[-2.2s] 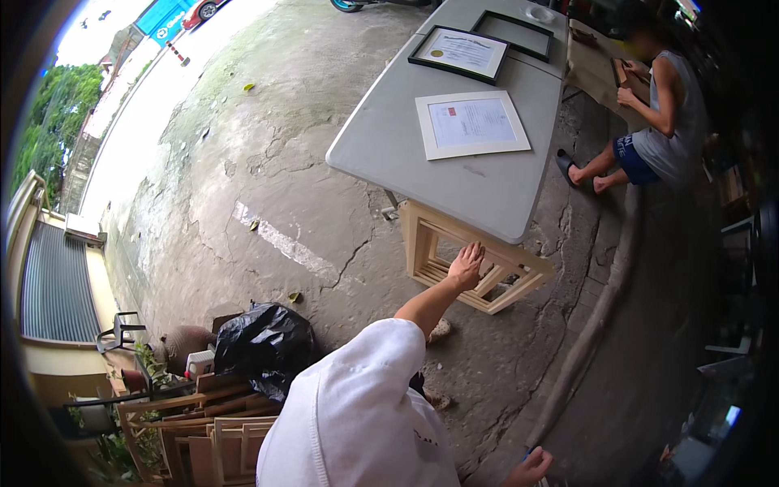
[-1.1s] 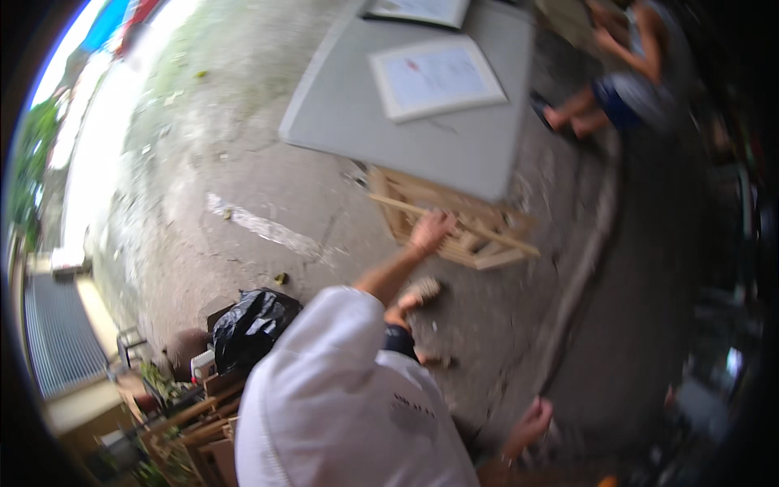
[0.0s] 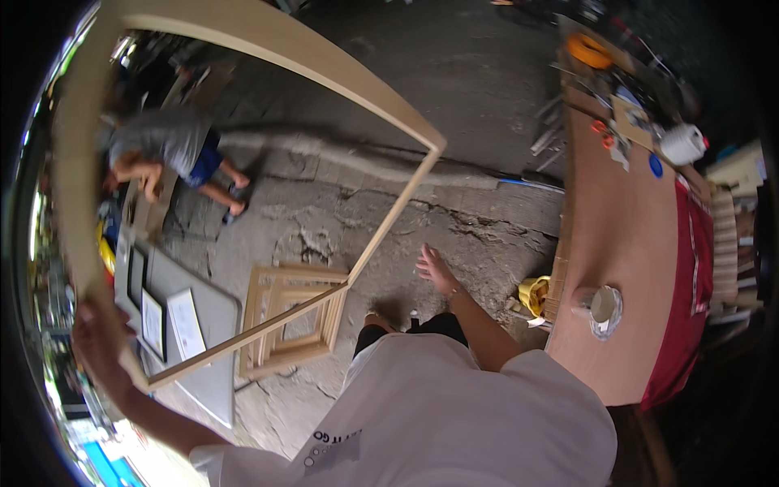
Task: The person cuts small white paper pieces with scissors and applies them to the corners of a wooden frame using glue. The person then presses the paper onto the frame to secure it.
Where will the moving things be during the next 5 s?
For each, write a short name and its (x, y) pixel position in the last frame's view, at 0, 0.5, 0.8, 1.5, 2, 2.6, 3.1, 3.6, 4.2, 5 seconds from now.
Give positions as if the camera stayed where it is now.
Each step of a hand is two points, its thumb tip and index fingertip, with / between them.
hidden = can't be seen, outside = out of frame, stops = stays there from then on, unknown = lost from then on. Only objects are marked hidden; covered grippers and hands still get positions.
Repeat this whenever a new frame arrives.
large light wooden frame: (243, 183) (426, 41) (562, 113) (595, 284) (623, 270) stops
white paper card: hidden (624, 157) (624, 157) (624, 157) (624, 157) (624, 157) (619, 155) (639, 178) (593, 106) (593, 107)
left hand: (84, 309)/(95, 293) (137, 32)/(152, 35) outside (603, 198)/(607, 186) (613, 173)/(617, 164) (611, 156)/(630, 166) (634, 135)/(637, 129) (590, 144)/(600, 138) (585, 104)/(582, 107) (587, 103)/(582, 105)
right hand: (424, 244)/(422, 249) (530, 150)/(497, 145) (615, 261)/(606, 258) (559, 390)/(552, 395) (556, 416)/(553, 420) (610, 160)/(630, 168) (608, 164)/(623, 173) (628, 191)/(630, 198) (613, 147)/(619, 152) (603, 140)/(611, 147)

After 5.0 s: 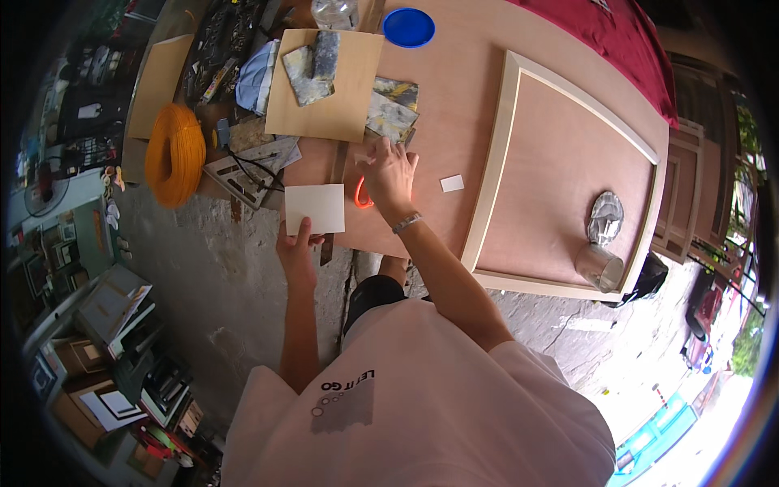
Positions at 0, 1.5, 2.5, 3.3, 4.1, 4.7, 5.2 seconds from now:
orange-handled scissors: (364, 192) (413, 220) (463, 275) (484, 258) (478, 275) (461, 268) (460, 266)
white paper card: (314, 208) (352, 216) (387, 209) (408, 216) (391, 188) (403, 210) (403, 204)
left hand: (305, 217)/(305, 213) (327, 231)/(323, 219) (366, 205)/(364, 195) (400, 232)/(397, 217) (371, 209)/(369, 194) (372, 198)/(376, 191) (387, 201)/(380, 187)
right hand: (359, 164)/(373, 148) (412, 243)/(428, 226) (448, 293)/(452, 265) (466, 274)/(470, 253) (461, 290)/(466, 266) (441, 287)/(460, 263) (440, 289)/(460, 262)

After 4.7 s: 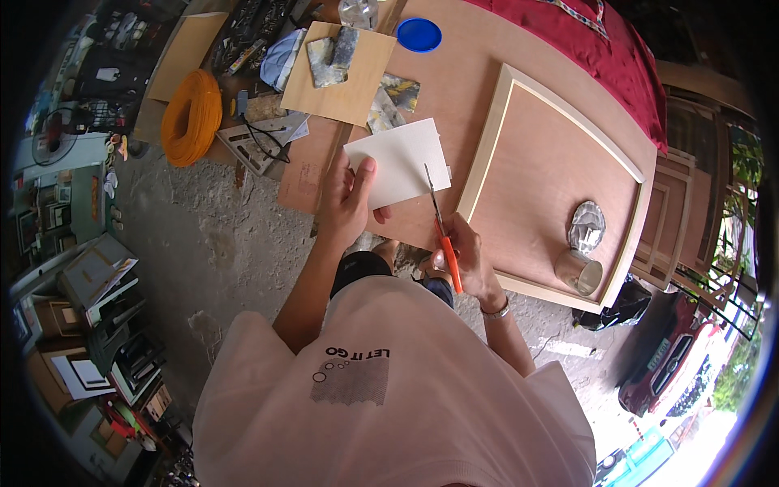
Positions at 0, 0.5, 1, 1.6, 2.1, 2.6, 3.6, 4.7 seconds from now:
orange-handled scissors: (443, 233) (442, 231) (443, 232) (442, 233) (437, 229) (426, 220) (409, 233) (417, 228)
white paper card: (397, 163) (397, 160) (396, 162) (394, 165) (391, 175) (386, 188) (364, 177) (380, 182)
right hand: (424, 254)/(443, 240) (422, 253)/(444, 238) (422, 255)/(442, 238) (418, 255)/(441, 239) (412, 249)/(435, 237) (410, 234)/(423, 229) (398, 250)/(412, 242) (405, 243)/(422, 239)

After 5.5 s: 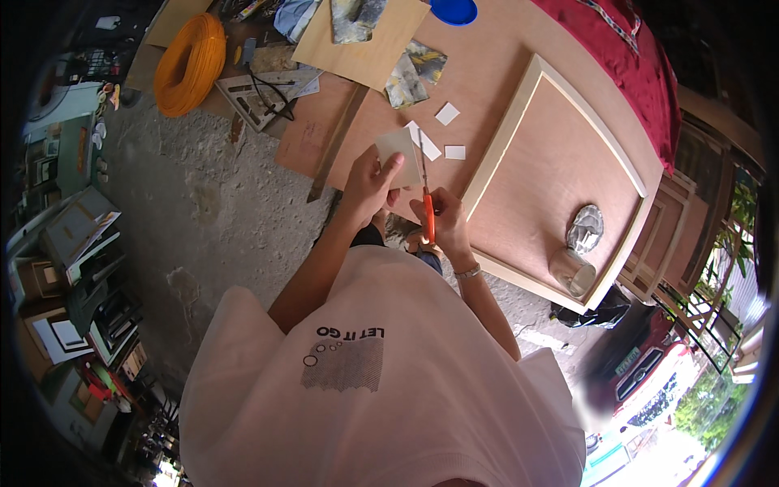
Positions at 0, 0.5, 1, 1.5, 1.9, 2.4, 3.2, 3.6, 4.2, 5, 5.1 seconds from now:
orange-handled scissors: (427, 195) (425, 213) (427, 211) (431, 203) (424, 201) (429, 194) (470, 199) (472, 209) (439, 201) (462, 198) (461, 202)
white paper card: (398, 158) (401, 146) (405, 145) (409, 156) (404, 166) (376, 160) (432, 160) (439, 157) (435, 151) (432, 118) (432, 118)
left hand: (400, 153)/(398, 159) (396, 149)/(396, 166) (403, 150)/(405, 161) (412, 163)/(411, 176) (408, 172)/(408, 185) (383, 173)/(381, 179) (414, 172)/(406, 156) (426, 158)/(422, 153) (423, 149)/(421, 155) (423, 150)/(418, 123) (416, 177)/(416, 146)
right hand: (411, 205)/(425, 210) (406, 231)/(426, 225) (409, 230)/(428, 226) (412, 218)/(432, 218) (410, 214)/(425, 214) (412, 202)/(428, 209) (454, 196)/(455, 197) (455, 217)/(461, 215) (427, 206)/(436, 209) (445, 202)/(452, 211) (446, 207)/(452, 215)

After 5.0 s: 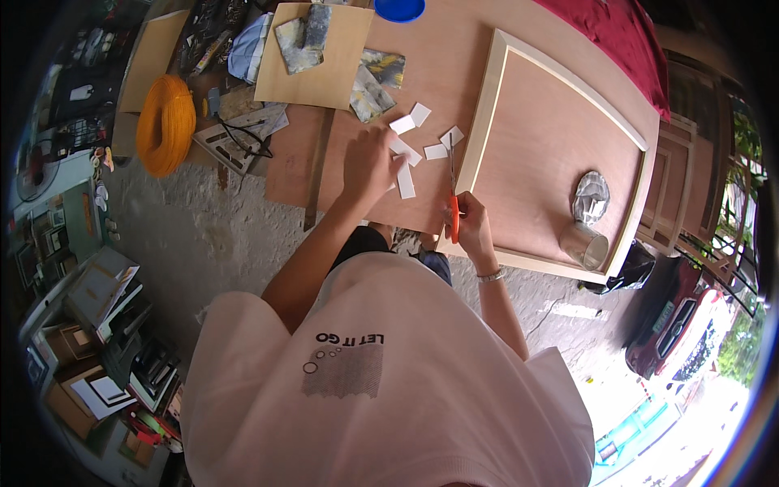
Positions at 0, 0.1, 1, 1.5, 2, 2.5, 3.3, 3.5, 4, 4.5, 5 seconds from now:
orange-handled scissors: (454, 195) (454, 199) (426, 217) (434, 202) (438, 201) (437, 197) (454, 202) (444, 219) (431, 206) (421, 208) (433, 191)
white paper strip: (407, 150) (407, 150) (407, 150) (407, 150) (407, 150) (407, 150) (400, 149) (396, 144) (423, 156) hidden hidden
white paper strip: (405, 180) (405, 180) (402, 142) (422, 158) (424, 158) (417, 154) (415, 127) (415, 127) (415, 127) hidden hidden
left hand: (405, 155)/(394, 130) (406, 183)/(398, 152) (389, 160)/(385, 164) (395, 167)/(393, 167) (397, 166)/(395, 166) (395, 164)/(394, 163) (401, 154)/(376, 133) (380, 142)/(372, 140) (398, 158)/(392, 156) (376, 155)/(373, 156) (371, 150)/(351, 123)
right hand: (437, 203)/(447, 210) (440, 207)/(448, 214) (414, 228)/(425, 228) (421, 217)/(436, 219) (426, 214)/(439, 214) (426, 213)/(439, 211) (439, 216)/(449, 218) (428, 228)/(438, 229) (416, 217)/(430, 222) (403, 214)/(416, 210) (411, 194)/(424, 197)

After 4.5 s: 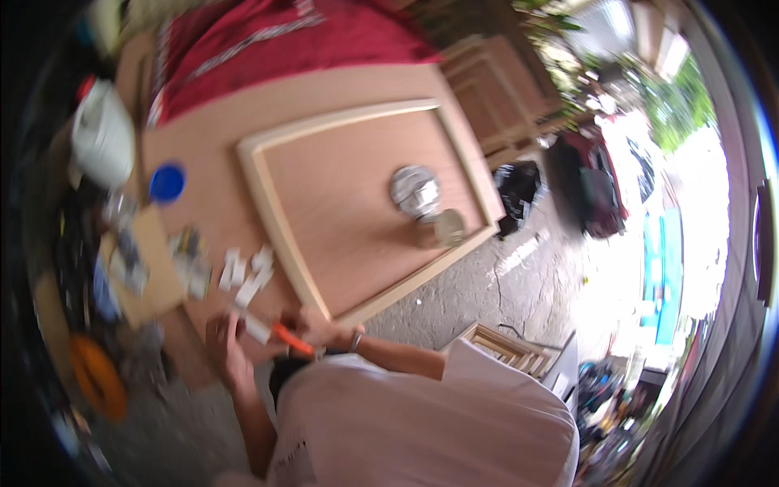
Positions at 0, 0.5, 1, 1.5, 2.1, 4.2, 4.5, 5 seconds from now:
orange-handled scissors: (280, 331) (276, 311) (291, 321) (291, 340) (281, 334) (245, 326) stops
white paper strip: (256, 329) (256, 329) (247, 331) (244, 321) (234, 319) hidden hidden hidden
left hand: (229, 316)/(229, 316) (231, 308)/(204, 299) (234, 326)/(218, 319) (238, 322)/(235, 325) (234, 320)/(233, 323) (273, 273)/(262, 271) (357, 285)/(349, 283) (388, 262)/(383, 259)
right hand: (275, 343)/(286, 331) (270, 324)/(286, 317) (288, 330)/(291, 320) (289, 356)/(299, 344) (279, 351)/(293, 340) (485, 266)/(480, 260) (491, 247)/(486, 246) (481, 248)/(479, 242)

